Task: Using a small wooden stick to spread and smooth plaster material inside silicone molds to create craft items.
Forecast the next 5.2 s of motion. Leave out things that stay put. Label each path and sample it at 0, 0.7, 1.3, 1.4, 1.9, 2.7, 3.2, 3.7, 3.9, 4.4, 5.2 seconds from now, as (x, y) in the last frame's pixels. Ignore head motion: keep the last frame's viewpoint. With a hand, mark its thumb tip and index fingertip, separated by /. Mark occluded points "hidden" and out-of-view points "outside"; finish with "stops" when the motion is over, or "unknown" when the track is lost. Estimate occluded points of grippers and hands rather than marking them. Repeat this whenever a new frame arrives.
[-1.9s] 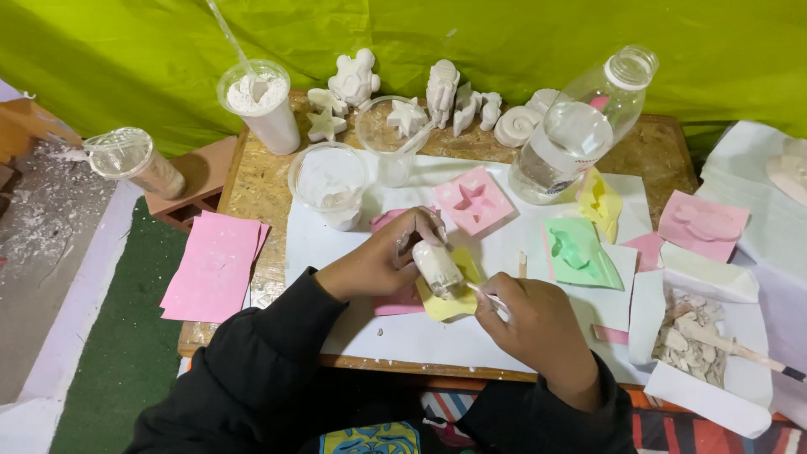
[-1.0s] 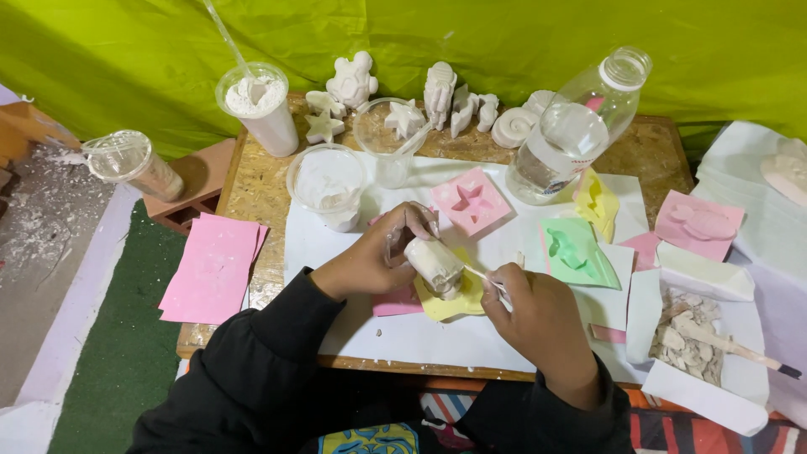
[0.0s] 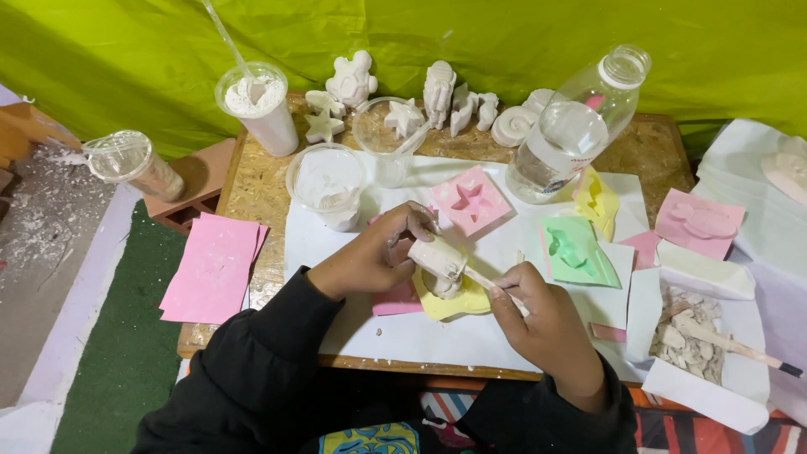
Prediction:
small plastic plaster mixing cup: (438, 259) (439, 262) (442, 263) (443, 265) (442, 263) (444, 268) (440, 271) (432, 269) (433, 268) (436, 267) (422, 263)
left hand: (405, 259)/(422, 243) (411, 264)/(436, 244) (413, 272)/(439, 241) (416, 268)/(444, 242) (417, 268)/(441, 241) (425, 280)/(442, 246) (420, 283)/(438, 251) (407, 270)/(427, 243) (408, 270)/(426, 242) (414, 277)/(431, 240) (398, 259)/(417, 236)
right hand: (494, 294)/(504, 291) (490, 290)/(493, 293) (486, 298)/(493, 308) (485, 300)/(493, 306) (504, 291)/(512, 300) (485, 296)/(488, 302) (487, 296)/(487, 297) (490, 292)/(488, 293) (489, 288)/(493, 288) (496, 291)/(498, 293) (502, 291)/(499, 293)

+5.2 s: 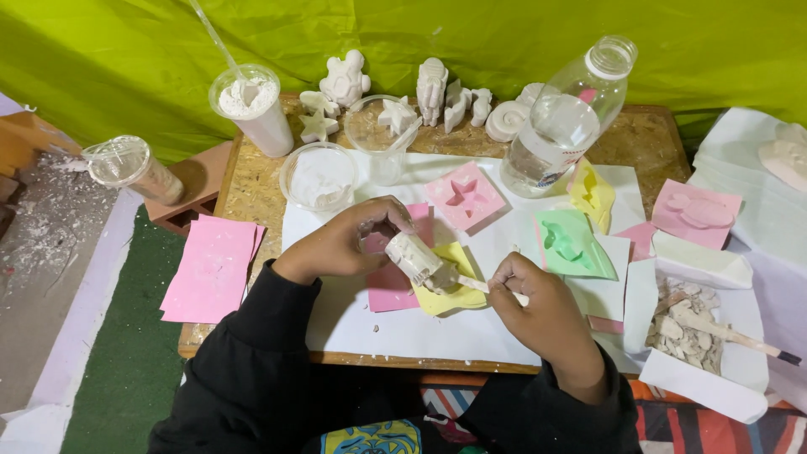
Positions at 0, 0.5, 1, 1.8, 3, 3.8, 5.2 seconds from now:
small plastic plaster mixing cup: (415, 259) (427, 255) (408, 258) (412, 244) (430, 261) (430, 259) (418, 227)
plaster-coated wooden stick: (485, 288) (471, 294) (480, 281) (494, 287) (488, 279) (494, 274) (462, 274)
left hand: (391, 255)/(409, 232) (403, 265)/(412, 232) (389, 252)/(405, 229) (399, 245)/(408, 218) (412, 258)/(419, 232) (414, 257)/(414, 231) (405, 242)/(393, 204)
right hand: (496, 284)/(493, 286) (470, 289)/(479, 291) (492, 290)/(503, 290) (512, 293)/(520, 291) (481, 276)/(486, 277) (488, 273)/(495, 273) (487, 275)/(491, 279)

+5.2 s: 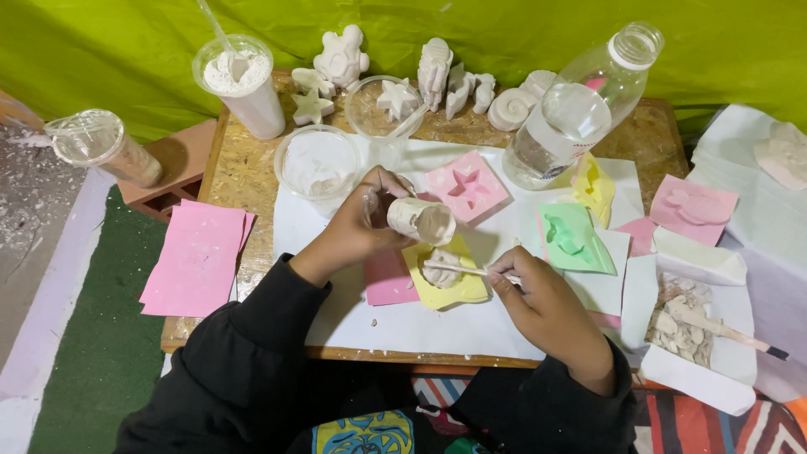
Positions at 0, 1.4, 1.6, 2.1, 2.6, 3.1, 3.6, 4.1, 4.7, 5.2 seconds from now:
small plastic plaster mixing cup: (421, 221) (409, 208) (409, 209) (414, 222) (430, 242) (434, 243) (429, 243) (434, 249) (417, 210) (417, 208)
plaster-coated wooden stick: (467, 270) (480, 274) (479, 277) (489, 273) (477, 260) (496, 261) (517, 269) (503, 262) (493, 268) (475, 267)
left hand: (408, 236)/(396, 196) (413, 239)/(412, 210) (421, 242)/(421, 207) (417, 243)/(427, 206) (429, 261)/(439, 225) (426, 258)/(429, 224) (406, 247)/(424, 220) (416, 251)/(433, 226) (404, 229)/(413, 186) (406, 224)/(409, 184)
right hand: (492, 272)/(496, 276) (498, 275)/(505, 283) (497, 278)/(504, 284) (512, 273)/(516, 279) (491, 276)/(496, 272) (524, 271)/(524, 272) (546, 261)/(545, 270) (511, 263)/(517, 267) (528, 275)/(529, 279) (506, 274)/(505, 281)

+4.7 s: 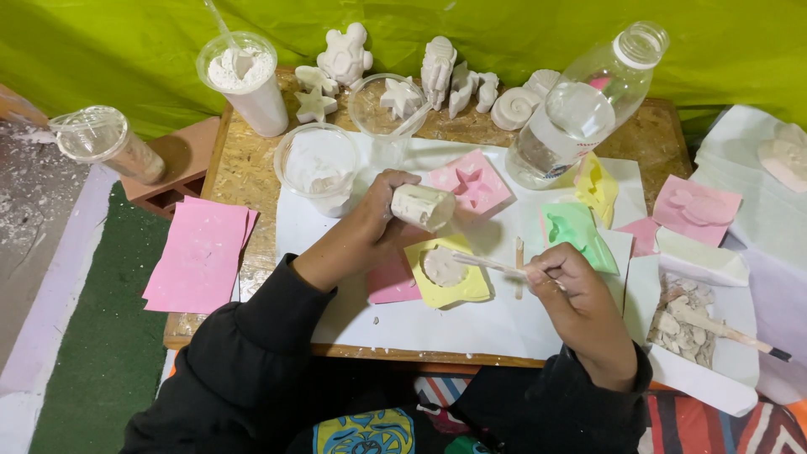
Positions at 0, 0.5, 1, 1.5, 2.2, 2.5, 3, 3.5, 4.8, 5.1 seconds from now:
small plastic plaster mixing cup: (422, 207) (422, 206) (435, 233) (439, 241) (443, 245) (444, 253) (420, 225) (417, 212) (409, 204) (409, 204)
plaster-coated wooden stick: (498, 266) (480, 265) (490, 258) (496, 262) (504, 261) (501, 274) (461, 235) (462, 218) (435, 212) (435, 212)
left hand: (409, 226)/(418, 183) (411, 221)/(415, 181) (424, 243)/(428, 207) (430, 262)/(433, 223) (438, 265)/(454, 231) (443, 278)/(449, 240) (433, 251)/(437, 214) (427, 233)/(421, 198) (423, 269)/(415, 253) (412, 253)/(413, 240)
right hand: (533, 273)/(534, 277) (512, 272)/(510, 278) (512, 269)/(514, 263) (503, 272)/(506, 265) (511, 280)/(558, 221) (502, 285)/(534, 224) (496, 266)/(509, 222) (481, 277)/(482, 238) (495, 274)/(493, 247) (496, 273)/(494, 245)

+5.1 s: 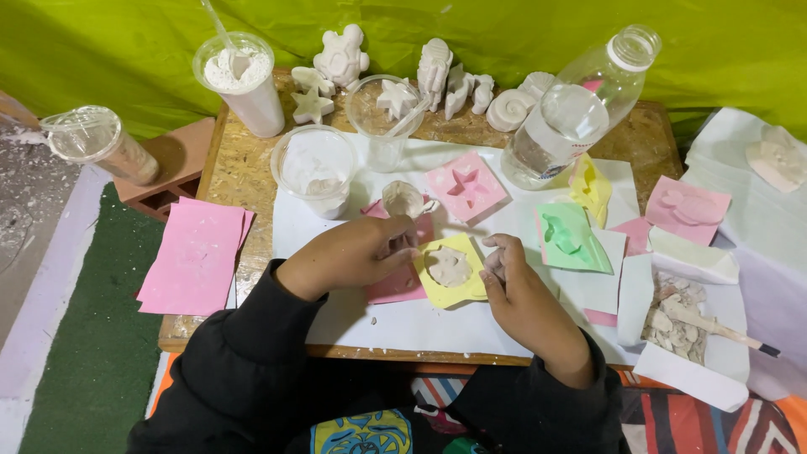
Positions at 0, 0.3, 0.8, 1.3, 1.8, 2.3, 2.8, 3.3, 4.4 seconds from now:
left hand: (409, 254)/(410, 241) (415, 271)/(428, 256) (409, 260)/(405, 249) (410, 264)/(404, 277) (406, 268)/(400, 284) stops
right hand: (492, 273)/(490, 246) (492, 272)/(490, 246) (488, 280)/(494, 249) (492, 273)/(519, 236) (501, 273)/(529, 240) (502, 271)/(528, 242) (501, 270)/(519, 247) (501, 269)/(518, 245) (501, 267)/(512, 252)

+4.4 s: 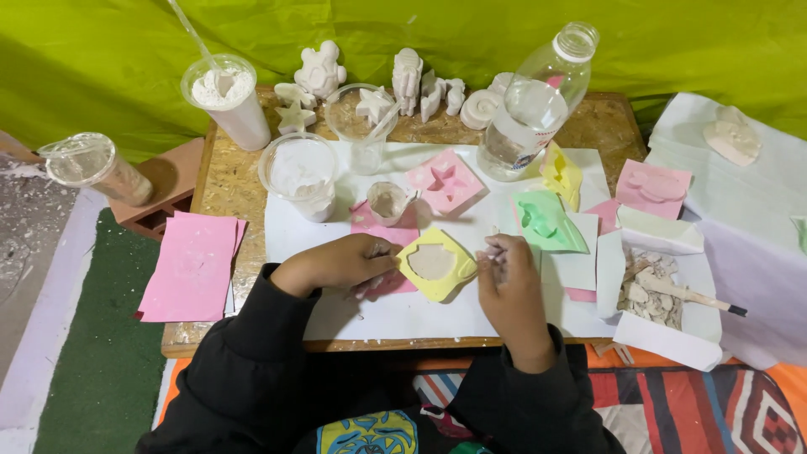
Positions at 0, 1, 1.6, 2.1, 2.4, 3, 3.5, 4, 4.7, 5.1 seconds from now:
small white paper card: (569, 262) (552, 281) (493, 245) (465, 274) (459, 279) (470, 275) (484, 256) (441, 327) (446, 319) (457, 283)
left hand: (392, 261)/(389, 282) (379, 266)/(379, 272) (381, 273)/(382, 269) stops
right hand: (483, 255)/(491, 240) (590, 297)/(583, 290) (505, 278)/(520, 284) (489, 279)/(504, 284) (482, 291)/(502, 294) (498, 290)/(512, 287) (498, 290)/(513, 285) (470, 325)/(488, 322) (473, 319)/(490, 317) (480, 296)/(495, 294)

